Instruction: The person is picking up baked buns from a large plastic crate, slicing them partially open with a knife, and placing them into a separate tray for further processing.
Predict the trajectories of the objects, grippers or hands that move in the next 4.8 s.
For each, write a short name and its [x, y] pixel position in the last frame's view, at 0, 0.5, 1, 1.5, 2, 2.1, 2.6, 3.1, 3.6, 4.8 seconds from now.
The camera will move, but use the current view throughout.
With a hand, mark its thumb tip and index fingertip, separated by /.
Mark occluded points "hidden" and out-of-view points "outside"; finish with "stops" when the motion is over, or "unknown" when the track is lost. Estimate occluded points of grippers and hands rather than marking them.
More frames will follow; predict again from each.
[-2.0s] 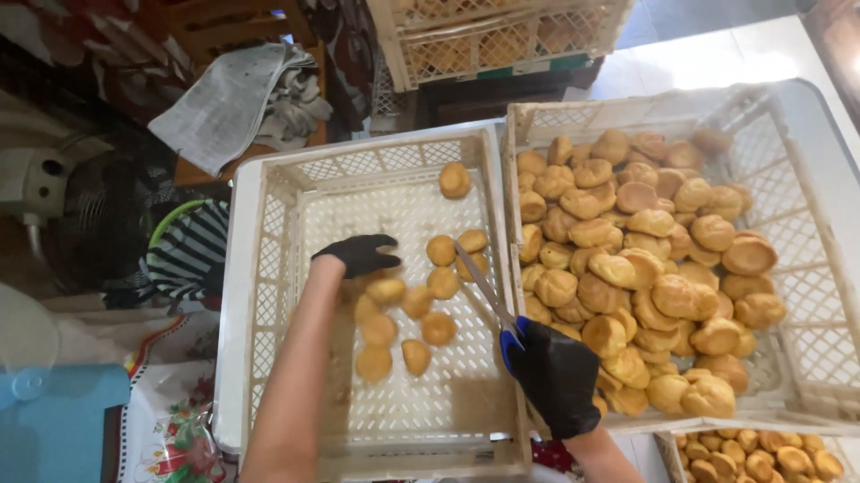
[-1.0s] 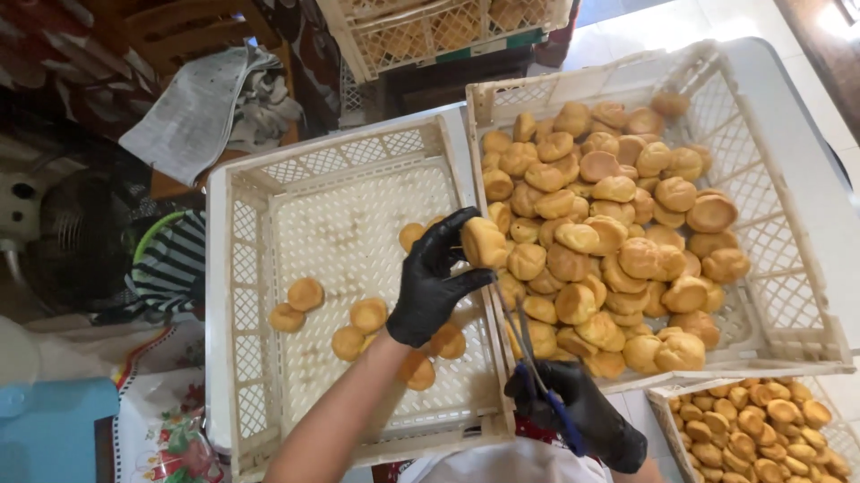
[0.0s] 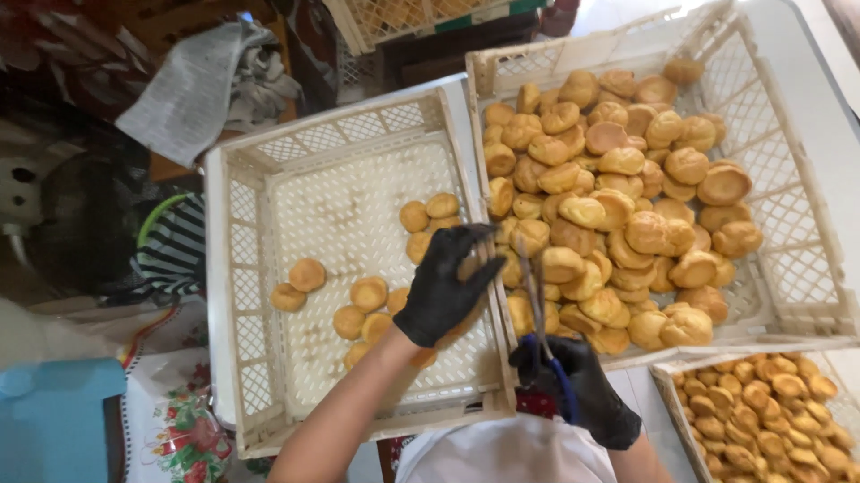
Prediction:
blue-handled scissors: [540, 335] [593, 339] [546, 358] [559, 348] [611, 334] [595, 334] [532, 361] [565, 359] [602, 336] [559, 360]
golden baked bun: [529, 237] [548, 260] [495, 239] [560, 288] [668, 235] stops
golden baked bun: [442, 205] [442, 205] [442, 205] [442, 205] [448, 209] [447, 208] [478, 250] [552, 308] [709, 157] [709, 157]
golden baked bun: [414, 216] [414, 216] [414, 216] [414, 216] [414, 216] [414, 216] [414, 216] [414, 216] [418, 222] [538, 299]
left hand: [499, 257]/[491, 230] [554, 261]/[554, 231] [496, 245]/[491, 203] [555, 296]/[571, 263] [451, 224]/[456, 193] [452, 220]/[456, 190] [473, 255]/[481, 214] [550, 309]/[573, 282] [419, 231]/[429, 216] [555, 312]/[578, 281]
right hand: [526, 368]/[518, 359] [578, 383]/[565, 371] [557, 397]/[555, 389] [550, 398]/[554, 397] [597, 350]/[572, 360] [577, 349]/[558, 354] [520, 401]/[524, 393] [551, 399]/[558, 406] [590, 356]/[568, 362] [539, 398]/[545, 403]

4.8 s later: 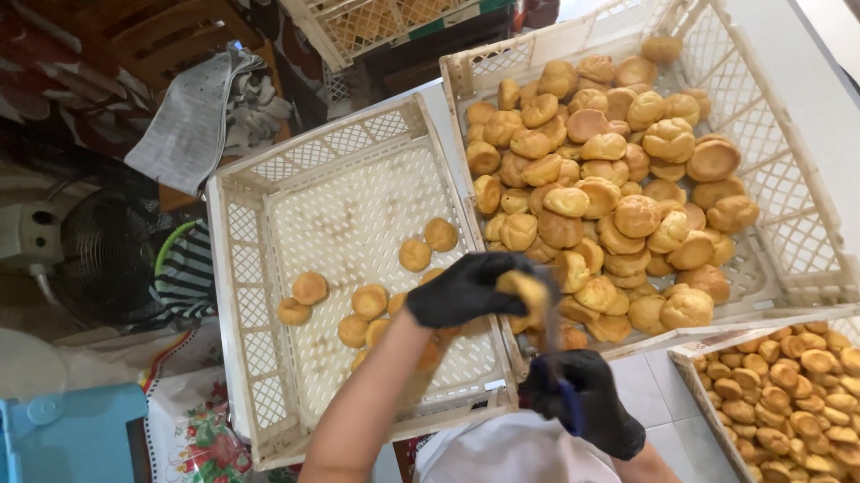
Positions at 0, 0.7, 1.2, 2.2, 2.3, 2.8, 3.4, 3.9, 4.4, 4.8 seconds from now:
blue-handled scissors: [552, 352] [553, 338] [524, 362] [576, 333] [567, 332] [510, 357] [510, 362] [581, 358] [562, 336] [514, 367]
golden baked bun: [525, 293] [687, 307] stops
golden baked bun: [441, 235] [429, 221] [448, 265] [618, 323] stops
golden baked bun: [415, 254] [415, 254] [416, 255] [418, 256] [415, 258] [437, 259] [450, 274] [573, 269] [640, 289] [640, 289]
golden baked bun: [436, 285] [436, 285] [436, 285] [436, 285] [436, 285] [436, 285] [436, 285] [436, 285] [445, 266] [436, 271]
left hand: [533, 302]/[557, 271] [435, 227]/[438, 206] [444, 271]/[458, 236] [430, 265]/[417, 242] [426, 264]/[418, 245] [430, 262]/[438, 228] [449, 287]/[454, 247] [537, 298]/[549, 238] [451, 279]/[445, 256] [429, 271]/[433, 236]
right hand: [534, 390]/[542, 395] [535, 368]/[531, 368] [543, 416]/[516, 401] [554, 362]/[548, 360] [544, 361]/[541, 356] [512, 403]/[508, 399] [520, 417]/[508, 405] [556, 385]/[559, 386] [540, 365]/[540, 358] [519, 417]/[512, 400]

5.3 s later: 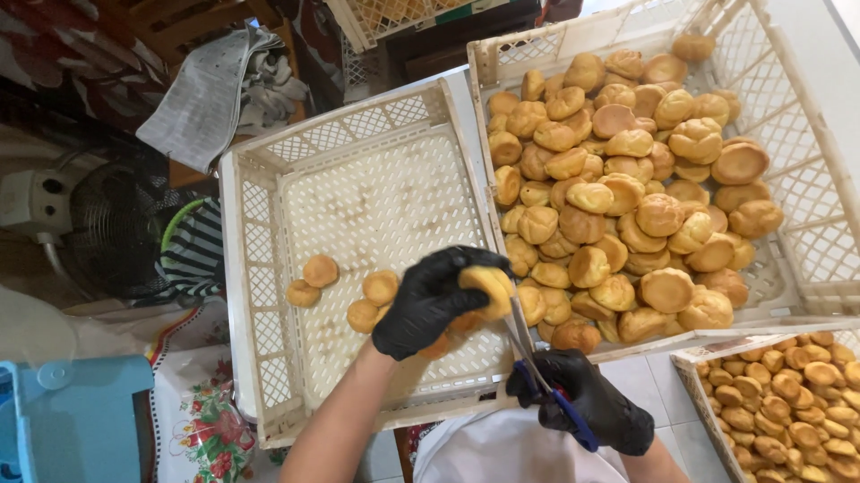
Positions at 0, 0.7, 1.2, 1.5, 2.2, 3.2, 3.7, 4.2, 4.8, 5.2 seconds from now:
blue-handled scissors: [529, 364] [597, 332] [521, 360] [520, 364] [603, 355] [536, 366] [530, 369] [606, 358] [579, 341] [531, 374]
golden baked bun: [488, 290] [571, 314] stops
golden baked bun: [463, 310] [465, 311] [445, 265] [445, 268] [576, 272] [686, 284] stops
golden baked bun: [417, 293] [417, 293] [417, 293] [417, 293] [417, 293] [457, 275] [476, 299] [602, 234] [678, 126] [678, 126]
golden baked bun: [380, 286] [380, 286] [380, 286] [380, 286] [380, 286] [380, 286] [380, 286] [380, 286] [391, 276] [465, 270]
left hand: [486, 298]/[495, 261] [474, 322]/[459, 303] [454, 287]/[438, 236] [458, 291]/[439, 234] [573, 323]/[563, 232] [451, 277]/[454, 238] [474, 302]/[489, 272] [569, 247]/[560, 222] [403, 291]/[396, 257] [484, 301]/[452, 239]
right hand: [535, 410]/[517, 396] [580, 359]/[573, 359] [521, 411]/[524, 397] [522, 416]/[521, 400] [586, 386]/[577, 376] [538, 415]/[525, 403] [538, 424]/[524, 409] [606, 361]/[582, 383] [553, 367]/[551, 368] [522, 421]/[522, 408]

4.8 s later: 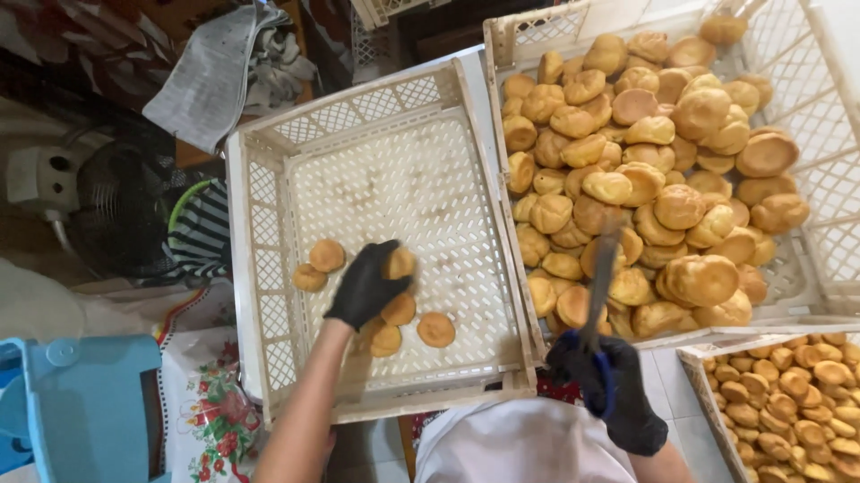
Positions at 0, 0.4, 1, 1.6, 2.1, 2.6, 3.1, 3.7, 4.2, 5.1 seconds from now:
blue-handled scissors: [590, 335] [540, 368] [553, 367] [634, 330] [555, 358] [548, 364] [621, 350] [592, 327] [540, 363] [590, 353]
golden baked bun: [398, 264] [476, 260] [553, 305] [721, 158] stops
golden baked bun: [327, 255] [327, 255] [327, 255] [327, 255] [424, 247] [504, 266] [596, 277] [689, 259] [689, 259] hidden
golden baked bun: [309, 276] [309, 276] [309, 276] [309, 276] [309, 276] [309, 276] [309, 276] [319, 280] [464, 257] [576, 254]
left hand: [410, 279]/[404, 244] [494, 292]/[463, 227] [551, 343]/[534, 244] [437, 226]/[429, 193] [436, 269]/[415, 220] [511, 305]/[489, 231] [596, 320]/[593, 226] [330, 282]/[321, 269] [470, 287]/[443, 229] [572, 295]/[564, 230]
right hand: [562, 360]/[559, 362] [529, 415]/[530, 402] [542, 402]/[548, 402] [607, 339]/[596, 360] [537, 390]/[535, 376] [536, 412]/[534, 399] [588, 366]/[584, 361] [564, 352]/[560, 350] [524, 400]/[523, 383] [563, 385]/[562, 380]

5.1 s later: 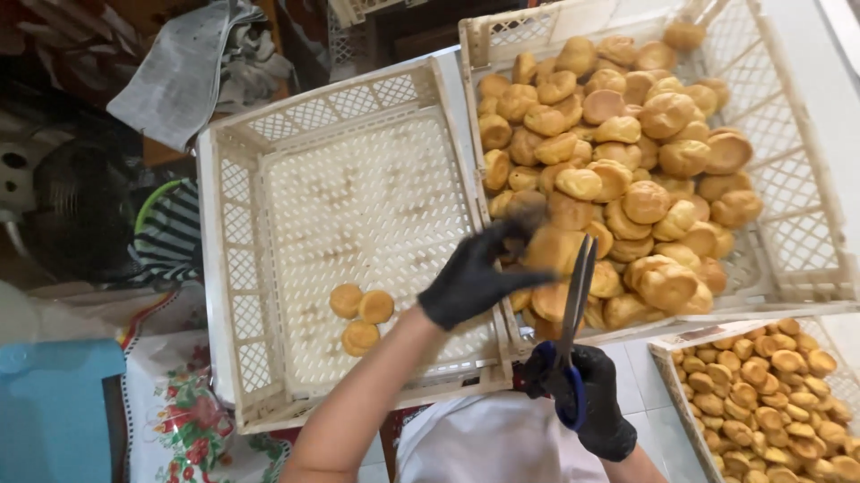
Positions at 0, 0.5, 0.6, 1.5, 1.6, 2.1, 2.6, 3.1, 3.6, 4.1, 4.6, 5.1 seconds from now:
blue-handled scissors: [566, 346] [560, 334] [558, 333] [534, 348] [532, 349] [504, 363] [520, 358] [584, 340] [561, 328] [500, 360] [486, 370] [491, 370]
golden baked bun: [551, 251] [654, 52] stops
golden baked bun: hidden [435, 320] [432, 318] [445, 263] [444, 259] [439, 263] [514, 310] [651, 166] stops
golden baked bun: [347, 301] [347, 301] [347, 301] [347, 301] [347, 301] [347, 301] [347, 301] [347, 301] [348, 298] [416, 286] [417, 275] [452, 302]
left hand: [546, 288]/[538, 225] [438, 338]/[441, 319] [435, 329]/[437, 319] [440, 272]/[437, 228] [428, 269]/[434, 227] [448, 294]/[420, 242] [508, 352]/[490, 255] [502, 261]/[502, 222] [356, 309]/[355, 292] [417, 304]/[419, 248] [408, 279]/[406, 242] [448, 308]/[451, 269]
right hand: [540, 378]/[539, 374] [535, 350]/[534, 352] [534, 351]/[532, 342] [511, 380]/[522, 382] [511, 381]/[520, 377] [501, 413]/[501, 399] [508, 410]/[522, 402] [562, 366]/[555, 359] [540, 349]/[533, 344] [500, 407]/[500, 400] [492, 423]/[487, 411] [496, 420]/[481, 407]

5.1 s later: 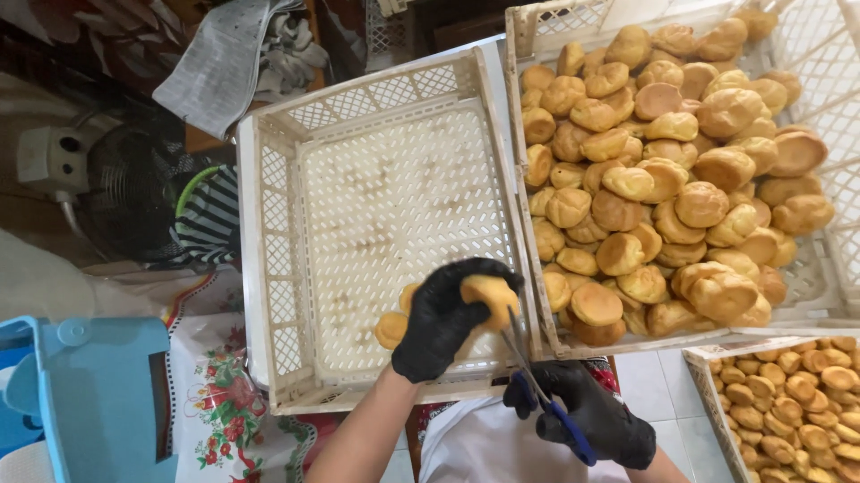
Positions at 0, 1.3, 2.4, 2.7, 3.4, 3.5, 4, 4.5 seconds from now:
blue-handled scissors: [528, 373] [570, 346] [582, 367] [618, 360] [583, 335] [578, 335] [533, 371] [528, 379]
golden baked bun: [490, 301] [700, 38] stops
golden baked bun: [410, 298] [460, 270] [555, 306] [717, 156] [689, 73] stops
golden baked bun: [391, 330] [391, 330] [391, 330] [391, 330] [434, 293] [439, 275] [465, 268] [487, 308]
left hand: [490, 308]/[494, 268] [472, 293]/[463, 242] [558, 336]/[576, 288] [606, 266]/[602, 179] [438, 313]/[439, 271] [440, 299]/[453, 252] [457, 274]/[468, 236] [483, 315]/[495, 277]
right hand: [533, 425]/[516, 410] [553, 376]/[548, 373] [553, 406]/[559, 400] [582, 383]/[583, 394] [560, 360]/[554, 348] [556, 367]/[552, 354] [537, 424]/[532, 415] [529, 430]/[518, 415]

